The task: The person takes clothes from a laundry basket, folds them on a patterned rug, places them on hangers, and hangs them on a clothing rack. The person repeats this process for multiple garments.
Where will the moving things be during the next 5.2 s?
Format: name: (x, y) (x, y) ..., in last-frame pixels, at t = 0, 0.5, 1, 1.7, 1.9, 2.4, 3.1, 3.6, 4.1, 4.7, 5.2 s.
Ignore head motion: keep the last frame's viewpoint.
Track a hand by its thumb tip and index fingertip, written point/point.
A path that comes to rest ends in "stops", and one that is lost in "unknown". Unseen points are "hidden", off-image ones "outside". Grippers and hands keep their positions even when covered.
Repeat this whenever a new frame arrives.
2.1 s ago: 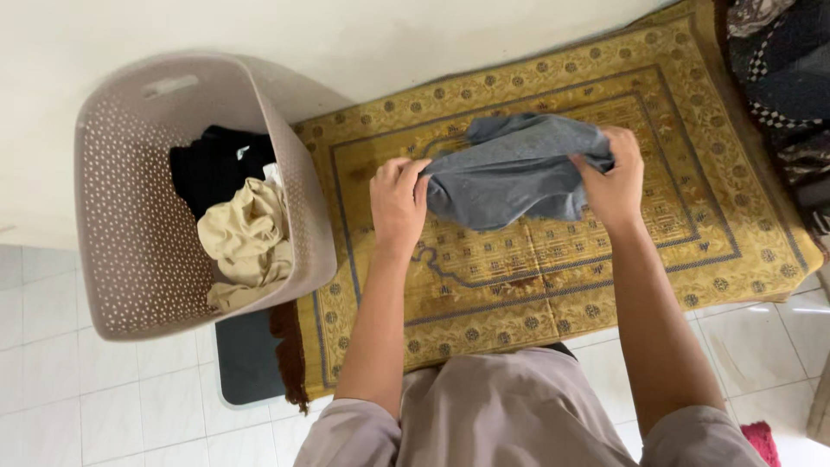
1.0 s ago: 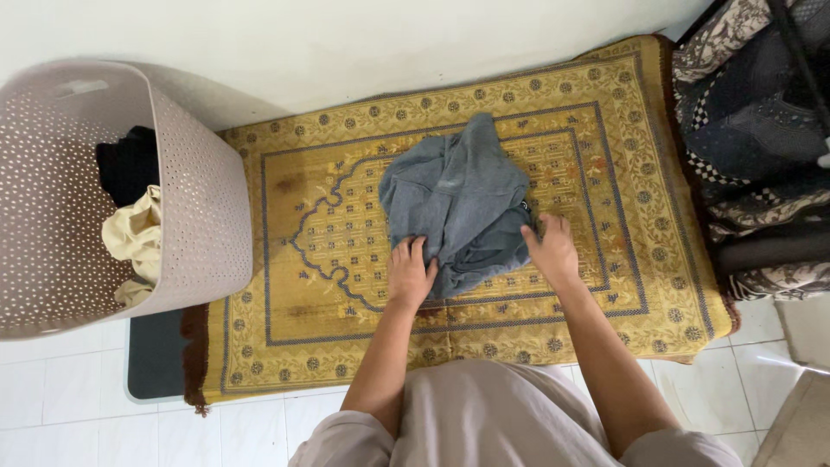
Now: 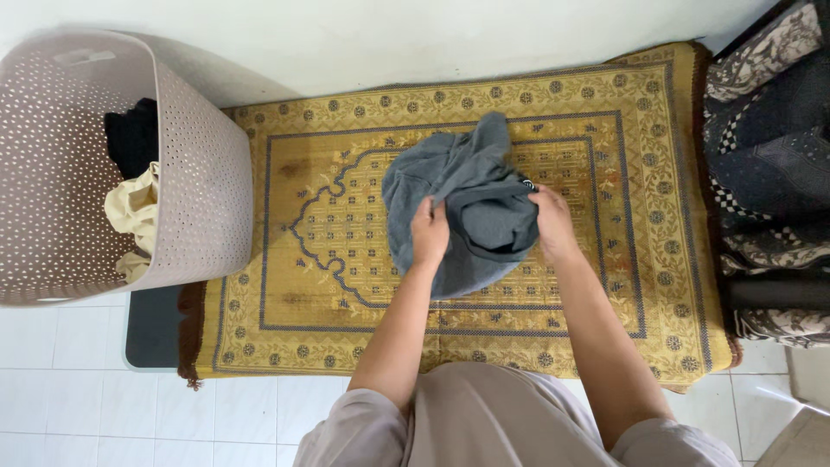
gray-blue shirt with a red patch: (462, 204) (453, 211) (443, 214) (449, 216) (448, 220) (439, 218) (436, 223) (450, 213) (455, 227) (446, 221) (446, 229)
left hand: (444, 201)/(444, 196) (435, 246)/(395, 224) (424, 253)/(413, 229) (441, 250)/(435, 222) (435, 232)/(438, 225) (419, 205)/(427, 202) (394, 207)/(398, 210) (455, 236)/(441, 226) (433, 206)/(433, 207) (425, 191)/(415, 189) (415, 190)/(405, 192)
right hand: (532, 194)/(522, 189) (498, 221)/(501, 217) (458, 255)/(460, 221) (468, 220)/(463, 215) (472, 223)/(467, 209) (440, 232)/(453, 214) (482, 198)/(470, 204) (490, 190)/(478, 194) (469, 187)/(473, 194) (446, 238)/(452, 230) (494, 185)/(491, 179)

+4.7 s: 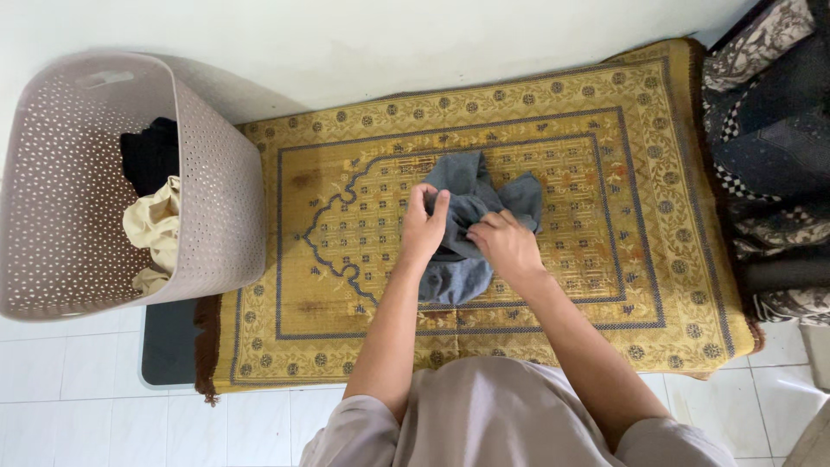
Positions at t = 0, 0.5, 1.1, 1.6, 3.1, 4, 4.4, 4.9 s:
gray-blue shirt with a red patch: (467, 221) (468, 228) (476, 226) (473, 223) (452, 231) (446, 233) (448, 232) (460, 229)
left hand: (446, 193)/(434, 192) (435, 192)/(425, 195) (455, 272)/(445, 233) (466, 283)/(468, 274) (417, 259)/(416, 255) (353, 244)/(351, 247) (350, 249)/(338, 232) (403, 252)/(401, 240)
right hand: (468, 236)/(473, 229) (514, 182)/(511, 176) (508, 282)/(505, 277) (487, 269)/(492, 261) (473, 209)/(466, 213) (456, 237)/(462, 234) (464, 256)/(468, 242) (466, 285)/(469, 261)

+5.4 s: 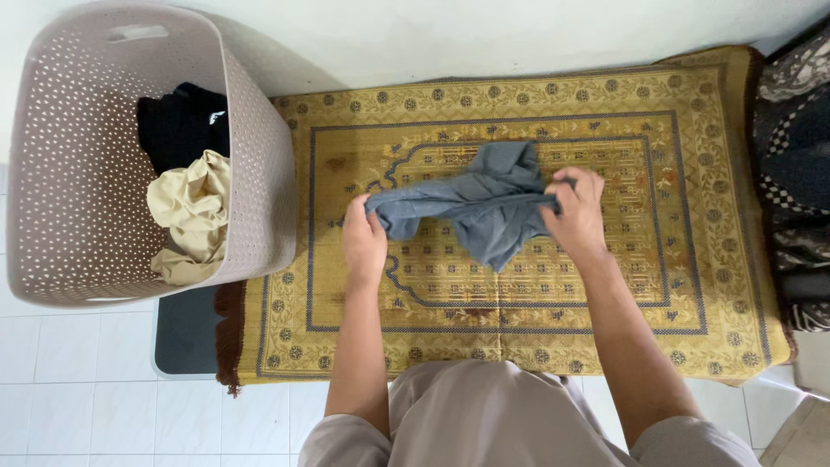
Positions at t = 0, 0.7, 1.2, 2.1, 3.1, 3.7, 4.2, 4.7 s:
gray-blue shirt with a red patch: (482, 204) (472, 221) (472, 220) (473, 225) (476, 226) (472, 229) (477, 217) (469, 219)
left hand: (371, 212)/(368, 197) (371, 272)/(356, 254) (471, 248)/(474, 234) (490, 289)/(477, 281) (479, 233)/(464, 220) (451, 229)/(467, 216) (472, 224)/(462, 202) (462, 247)/(467, 234)
right hand: (545, 208)/(551, 196) (510, 276)/(510, 262) (499, 248)/(512, 235) (528, 201)/(527, 200) (504, 226)/(495, 218) (510, 235)/(510, 205) (520, 208)/(528, 195) (491, 231)/(483, 220)

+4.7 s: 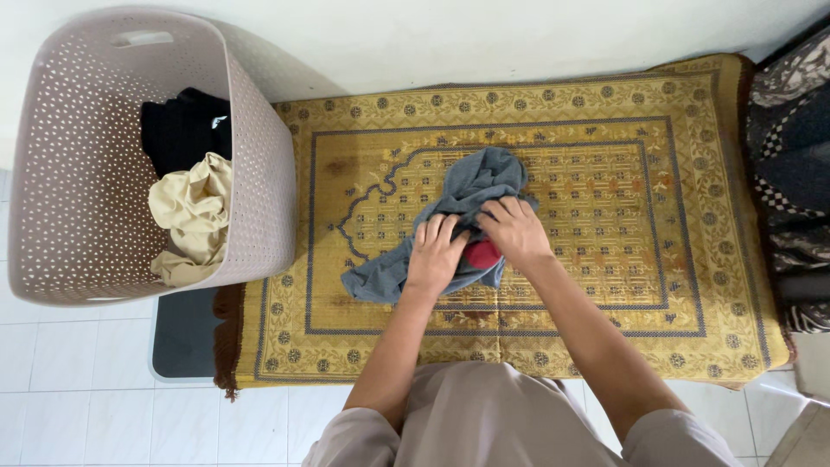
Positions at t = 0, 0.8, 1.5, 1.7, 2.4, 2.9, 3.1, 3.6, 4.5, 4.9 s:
gray-blue shirt with a red patch: (467, 218) (463, 225) (463, 221) (463, 219) (469, 223) (472, 201) (472, 220) (460, 219) (459, 213) (467, 219)
left hand: (460, 246)/(465, 233) (435, 237)/(443, 224) (456, 219)/(460, 207) (453, 216)/(452, 212) (459, 184)/(460, 182) (492, 214)/(476, 194) (462, 193)/(459, 189) (421, 194)/(428, 184) (443, 218)/(432, 205) (432, 237)/(424, 219)
right hand: (489, 230)/(481, 219) (515, 203)/(515, 198) (477, 222)/(475, 200) (479, 221)/(482, 202) (513, 166)/(510, 165) (501, 170)/(497, 166) (483, 195)/(489, 167) (497, 192)/(494, 183) (465, 228)/(465, 216) (579, 160)/(577, 159)

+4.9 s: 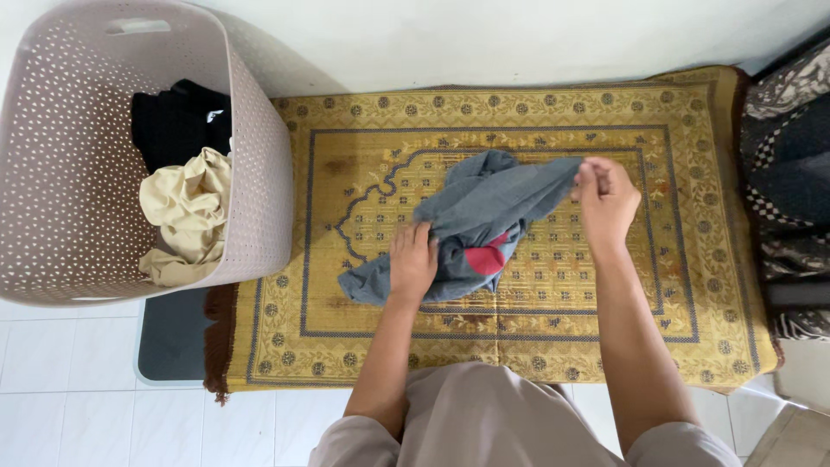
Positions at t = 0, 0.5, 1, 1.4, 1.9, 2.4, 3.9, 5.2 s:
gray-blue shirt with a red patch: (472, 221) (469, 218) (463, 215) (477, 219) (467, 215) (483, 202) (492, 216) (488, 210)
left hand: (436, 238)/(428, 220) (426, 201)/(431, 199) (374, 199)/(384, 205) (437, 237)/(444, 215) (486, 276)/(474, 256) (448, 245)/(455, 235) (433, 176)/(431, 181) (455, 233)/(458, 224)
right hand: (589, 165)/(586, 163) (467, 272)/(469, 247) (553, 230)/(557, 223) (524, 246)/(535, 249) (499, 234)/(502, 224) (562, 178)/(553, 175) (553, 178)/(554, 179) (521, 209)/(525, 207)

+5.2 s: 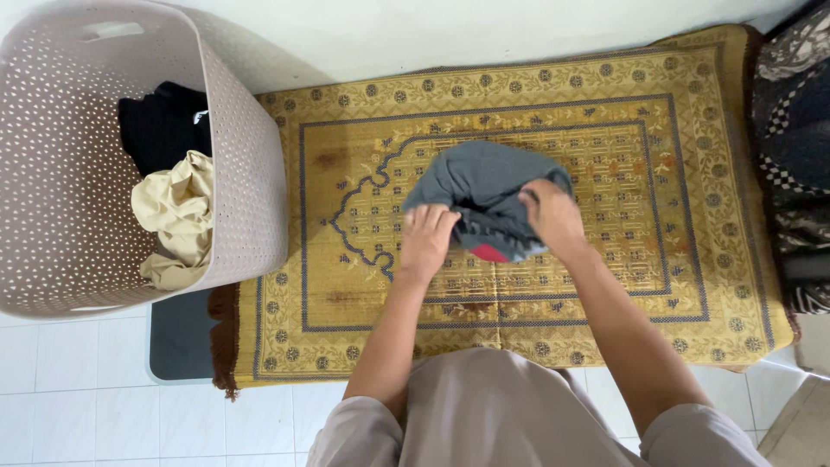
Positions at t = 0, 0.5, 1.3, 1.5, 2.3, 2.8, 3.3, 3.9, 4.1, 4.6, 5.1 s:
gray-blue shirt with a red patch: (486, 198) (500, 202) (504, 198) (503, 198) (507, 216) (503, 221) (529, 220) (550, 228) (547, 230) (529, 224) (503, 127)
left hand: (452, 224)/(455, 214) (435, 246)/(434, 243) (474, 214)/(474, 206) (474, 217)/(473, 214) (503, 263)/(495, 265) (484, 234)/(475, 225) (437, 188)/(438, 189) (498, 275)/(494, 270) (449, 232)/(443, 218) (446, 223)/(432, 213) (415, 130)/(407, 128)
right hand: (521, 196)/(525, 193) (603, 181)/(599, 181) (507, 224)/(513, 209) (511, 222)/(519, 207) (563, 253)/(559, 256) (541, 230)/(560, 206) (643, 197)/(637, 191) (743, 262)/(737, 252) (742, 256)/(742, 247) (542, 214)/(575, 169) (571, 126)/(581, 108)

